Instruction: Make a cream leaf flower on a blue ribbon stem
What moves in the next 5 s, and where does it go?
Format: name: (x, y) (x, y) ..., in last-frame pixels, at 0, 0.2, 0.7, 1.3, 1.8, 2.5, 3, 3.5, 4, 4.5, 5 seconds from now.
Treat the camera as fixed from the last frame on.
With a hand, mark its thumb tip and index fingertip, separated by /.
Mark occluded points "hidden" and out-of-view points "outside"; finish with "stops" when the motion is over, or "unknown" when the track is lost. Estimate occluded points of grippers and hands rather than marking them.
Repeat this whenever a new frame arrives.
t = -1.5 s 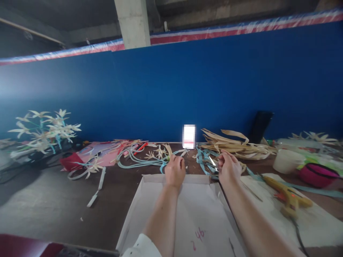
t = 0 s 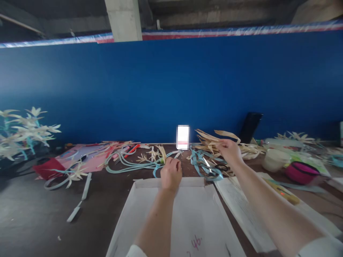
bunch of cream leaves: (162, 153) (162, 153) (162, 153) (161, 151) (179, 148) (173, 152) (180, 154) (183, 156) (186, 157) stops
black-handled scissors: (208, 167) (208, 167) (208, 167) (208, 167) (208, 167) (208, 167) (208, 167) (208, 167) (212, 169) (217, 157) (217, 151)
light blue ribbon strip: (204, 166) (204, 166) (204, 166) (204, 166) (204, 166) (204, 166) (204, 166) (204, 166) (204, 166) (211, 165) (217, 163)
left hand: (179, 163)/(181, 164) (192, 172)/(192, 173) (184, 164)/(186, 166) (181, 163)/(184, 165) (178, 159)/(178, 159) (174, 157)/(176, 159) (178, 158)/(179, 161) (179, 160)/(181, 163) (180, 161)/(182, 164) (181, 161)/(182, 161) (180, 161)/(181, 160)
right hand: (216, 145)/(218, 141) (204, 146)/(204, 141) (175, 152)/(171, 149) (168, 153)/(165, 154) (186, 154)/(186, 153) (203, 160)/(201, 160) (223, 168)/(216, 163) (222, 171)/(216, 165) (221, 172)/(216, 166) (219, 163)/(215, 157) (227, 157)/(220, 147)

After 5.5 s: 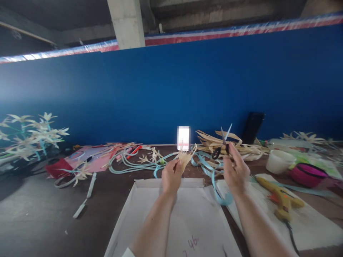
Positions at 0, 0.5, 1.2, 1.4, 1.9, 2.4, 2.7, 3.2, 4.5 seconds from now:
bunch of cream leaves: (185, 158) (181, 157) (183, 161) (183, 161) (183, 162) (186, 167) (187, 168) (193, 172) (182, 158)
black-handled scissors: (223, 146) (206, 160) (201, 170) (201, 171) (202, 172) (202, 172) (202, 172) (202, 168) (201, 165)
light blue ribbon strip: (215, 187) (207, 196) (212, 202) (212, 203) (214, 206) (216, 207) (219, 210) (216, 206) (210, 198)
left hand: (179, 162)/(181, 161) (174, 160)/(177, 161) (178, 161)/(181, 161) (178, 160)/(180, 162) (179, 163)/(181, 167) (184, 165)/(184, 169) (184, 165)/(184, 171) (189, 169)/(189, 172) (186, 162)/(186, 167)
right hand: (228, 156)/(229, 143) (206, 162)/(201, 156) (197, 175)/(193, 170) (197, 177)/(193, 170) (198, 178)/(193, 173) (198, 178)/(192, 174) (198, 178)/(194, 173) (197, 170)/(196, 162) (193, 166)/(194, 160)

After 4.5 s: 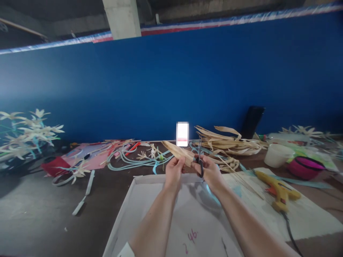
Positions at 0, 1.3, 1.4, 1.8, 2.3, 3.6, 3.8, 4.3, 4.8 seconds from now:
bunch of cream leaves: (181, 153) (183, 154) (182, 154) (181, 154) (185, 155) (188, 156) (182, 154) (181, 155) (180, 154)
black-handled scissors: (200, 160) (203, 157) (202, 158) (200, 158) (202, 158) (203, 158) (207, 156) stops
left hand: (185, 157)/(185, 163) (191, 160)/(191, 158) (190, 160)/(190, 158) (188, 161)/(188, 160) (193, 164)/(191, 161) (191, 163)/(191, 163) (190, 162)/(188, 161) (188, 161)/(186, 161) (188, 160)/(186, 161)
right hand: (192, 162)/(193, 155) (194, 161)/(196, 155) (193, 162)/(195, 155) (192, 163)/(194, 154) (194, 161)/(196, 155) (195, 160)/(196, 155) (197, 158)/(199, 154) stops

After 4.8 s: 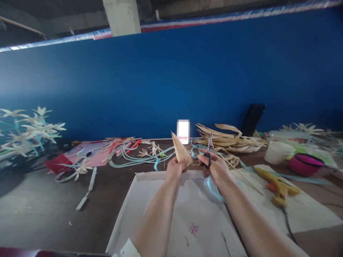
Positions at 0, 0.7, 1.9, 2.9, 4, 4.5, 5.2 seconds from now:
black-handled scissors: (208, 153) (210, 153) (212, 153) (210, 153) (204, 155) (202, 156) (201, 158)
left hand: (189, 157)/(187, 158) (187, 156)/(185, 156) (189, 158)/(187, 158) (190, 158)/(187, 158) (195, 160)/(195, 158) (194, 160)/(195, 158) (190, 160)/(193, 159)
right hand: (199, 156)/(199, 149) (200, 156)/(202, 149) (203, 155)/(204, 150) (200, 156)/(202, 151) (196, 158)/(196, 154) (196, 159)/(194, 155) (194, 160)/(193, 156)

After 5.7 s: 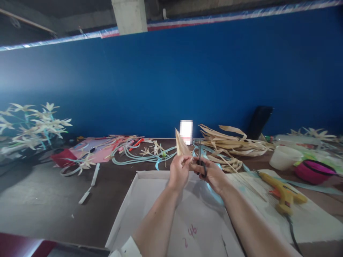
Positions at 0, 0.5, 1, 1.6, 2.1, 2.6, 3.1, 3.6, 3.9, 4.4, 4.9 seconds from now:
bunch of cream leaves: (182, 147) (186, 149) (178, 147) (186, 152) (190, 153) (189, 153) (188, 153) (174, 149) stops
black-handled scissors: (200, 160) (207, 156) (206, 157) (206, 157) (207, 156) (209, 156) (209, 156) (200, 163) (195, 170) stops
left hand: (189, 159)/(192, 158) (194, 161)/(196, 160) (186, 158)/(189, 153) (192, 161)/(179, 143) (194, 161)/(189, 156) (191, 159)/(190, 161) (192, 159)/(190, 160) (179, 153)/(179, 154) (177, 152)/(176, 153) (177, 152)/(177, 155) (179, 152)/(178, 155)
right hand: (193, 165)/(192, 159) (198, 160)/(199, 154) (198, 162)/(196, 154) (196, 162)/(199, 152) (198, 161)/(199, 153) (199, 159)/(201, 153) (199, 158)/(201, 153) (195, 161)/(190, 162) (189, 171)/(185, 168) stops

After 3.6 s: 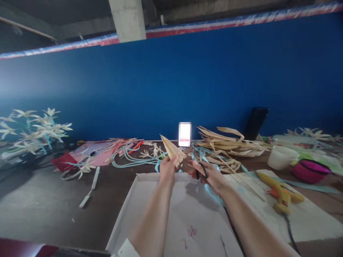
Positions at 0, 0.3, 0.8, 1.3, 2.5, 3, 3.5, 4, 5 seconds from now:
bunch of cream leaves: (173, 151) (170, 151) (171, 150) (172, 150) (175, 152) (175, 151) (175, 150) (175, 150) (180, 153)
black-handled scissors: (198, 164) (194, 171) stops
right hand: (194, 162)/(189, 164) (188, 172)/(185, 170) (187, 174)/(184, 170) (187, 174)/(184, 169) (187, 170)/(185, 168) (187, 170)/(185, 169) (187, 171)/(185, 170) (186, 172)/(186, 174) (187, 171)/(185, 169)

